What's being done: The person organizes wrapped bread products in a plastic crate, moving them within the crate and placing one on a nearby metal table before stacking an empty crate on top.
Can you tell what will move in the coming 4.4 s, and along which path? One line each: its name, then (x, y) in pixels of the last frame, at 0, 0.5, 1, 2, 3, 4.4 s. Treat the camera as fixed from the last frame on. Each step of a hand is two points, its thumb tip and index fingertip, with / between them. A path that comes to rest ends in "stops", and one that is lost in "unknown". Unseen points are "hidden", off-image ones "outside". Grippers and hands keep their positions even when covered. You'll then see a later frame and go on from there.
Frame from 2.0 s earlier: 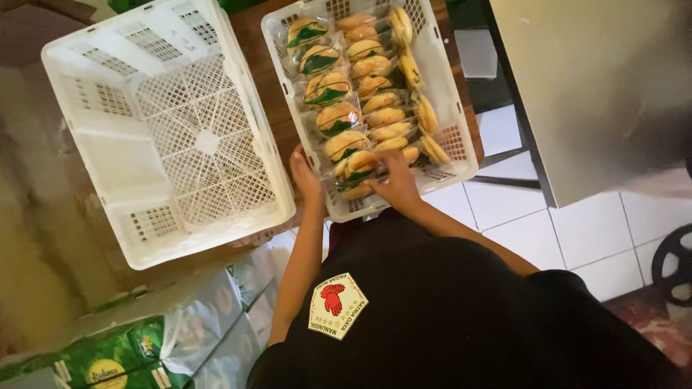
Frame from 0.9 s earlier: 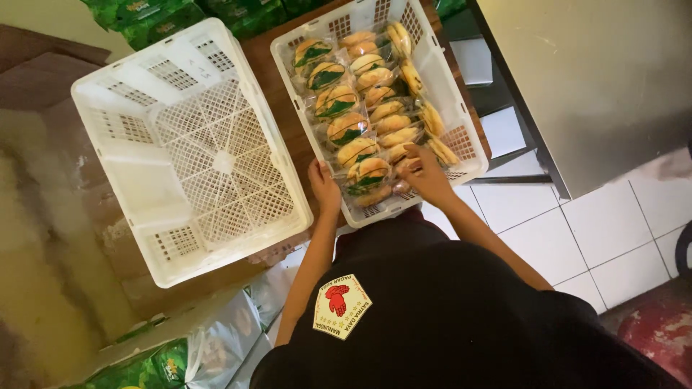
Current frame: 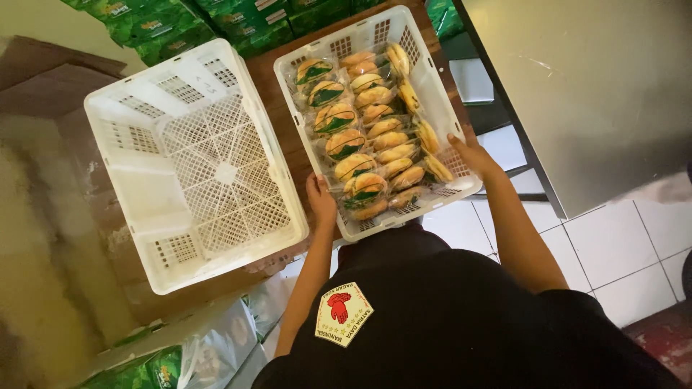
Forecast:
right hand: (446, 133)/(465, 126) (442, 134)/(473, 119) (436, 141)/(466, 116) (433, 118)/(463, 93) (444, 96)/(452, 89) (646, 23)/outside

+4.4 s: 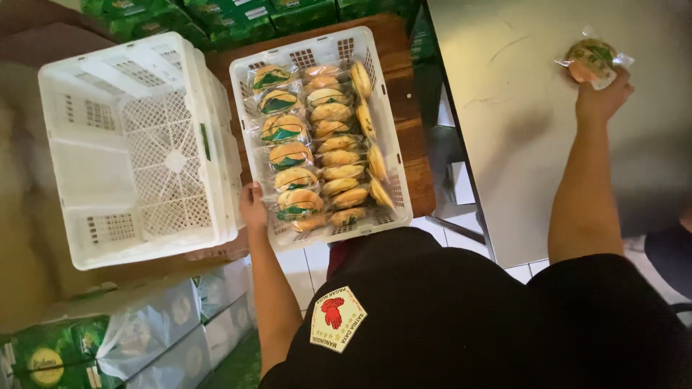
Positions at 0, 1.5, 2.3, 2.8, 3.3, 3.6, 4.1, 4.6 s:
white plastic crate of wrapped buns: (321, 140) (322, 148) (325, 135) (312, 128) (309, 134) (308, 137) (309, 134) (305, 132)
wrapped bun with green label: (591, 63) (584, 73) (521, 164) (494, 168) (293, 200) (264, 217) (275, 214) (278, 217)
right hand: (589, 83)/(615, 63) (569, 104)/(571, 111) (539, 163)/(542, 180) (510, 161)/(515, 154) (312, 217)/(324, 191) (285, 222)/(298, 192) (294, 217)/(302, 205) (302, 140)/(309, 129)

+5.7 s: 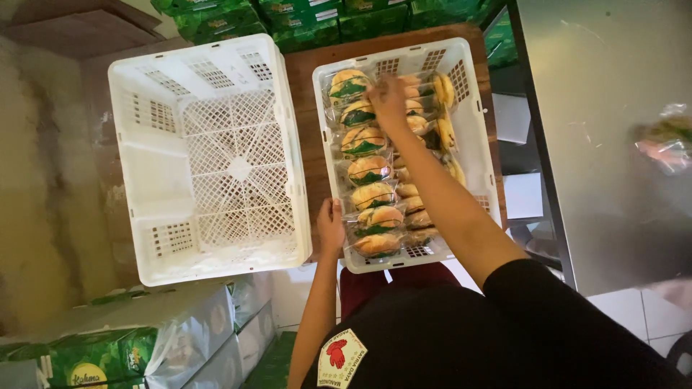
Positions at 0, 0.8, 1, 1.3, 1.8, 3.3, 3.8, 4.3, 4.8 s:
wrapped bun with green label: (362, 140) (364, 141) (362, 139) (362, 133) (363, 130) (363, 130) (360, 128) (357, 120) (366, 142)
wrapped bun with green label: (368, 170) (368, 170) (368, 170) (368, 170) (364, 158) (369, 155) (372, 157) (375, 160) (379, 162)
left hand: (337, 202)/(342, 205) (336, 203)/(341, 206) (336, 204)/(341, 207) (336, 203)/(341, 207) (336, 202)/(340, 206) (381, 201)/(370, 180) (369, 171)/(358, 148) (362, 151)/(351, 133) (388, 171)/(374, 147)
right hand: (368, 89)/(380, 82) (379, 128)/(387, 128) (372, 129)/(379, 129) (383, 135)/(390, 136) (367, 155)/(386, 143) (376, 186)/(383, 177) (369, 139)/(375, 124) (365, 132)/(365, 116) (555, 122)/(572, 110)

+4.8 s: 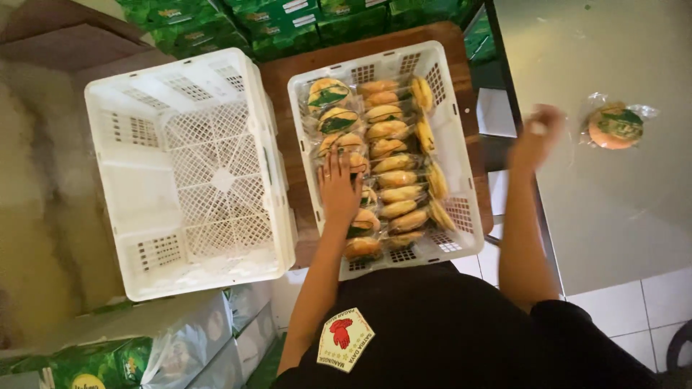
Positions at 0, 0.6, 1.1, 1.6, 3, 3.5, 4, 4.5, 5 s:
wrapped bun with green label: (615, 126) (602, 133) (603, 132) (414, 69) (385, 82) (378, 85) stops
left hand: (361, 173)/(346, 150) (311, 219)/(299, 213) (315, 224)/(312, 222) (317, 225)/(319, 228) (322, 225)/(324, 223) (321, 225)/(324, 222) (318, 221)/(320, 220) (312, 223)/(312, 222) (315, 225)/(315, 224)
right hand: (527, 121)/(541, 109) (609, 125)/(654, 136) (597, 128)/(643, 134) (411, 83)/(445, 61) (371, 90)/(406, 71) (371, 105)/(380, 72) (436, 167)/(455, 137) (453, 189)/(460, 150) (455, 189)/(462, 151)

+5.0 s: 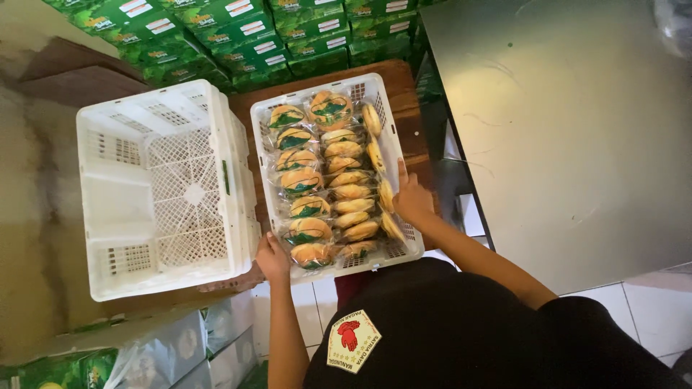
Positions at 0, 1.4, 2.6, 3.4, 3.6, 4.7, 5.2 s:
left hand: (269, 234)/(272, 234) (281, 237)/(275, 225) (227, 208)/(220, 196) (232, 204)/(228, 202) (232, 204)/(228, 202) (232, 203)/(215, 188) (309, 175)/(302, 155)
right hand: (399, 196)/(403, 160) (383, 194)/(392, 163) (384, 184)/(387, 171) (385, 183)/(386, 171) (386, 182)/(387, 171) (386, 183)/(387, 177) (393, 195)/(386, 183)

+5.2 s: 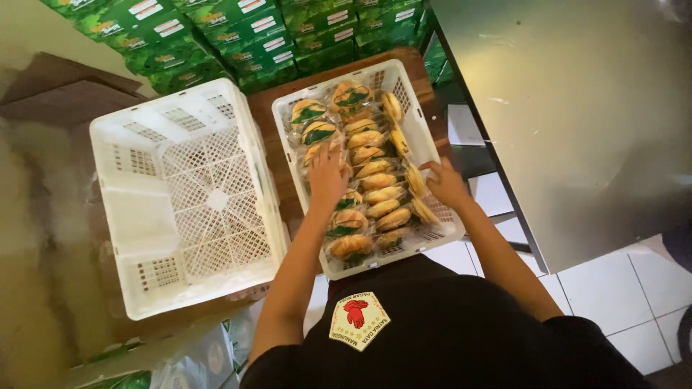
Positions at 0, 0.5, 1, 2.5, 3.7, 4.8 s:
left hand: (347, 166)/(338, 147) (355, 123)/(356, 89) (354, 119)/(358, 72) (315, 145)/(290, 130) (296, 160)/(287, 150) (292, 161)/(286, 154)
right hand: (428, 182)/(420, 170) (432, 187)/(427, 173) (436, 185)/(430, 172) (429, 182)/(422, 176) (431, 181)/(432, 164) (429, 180)/(435, 153)

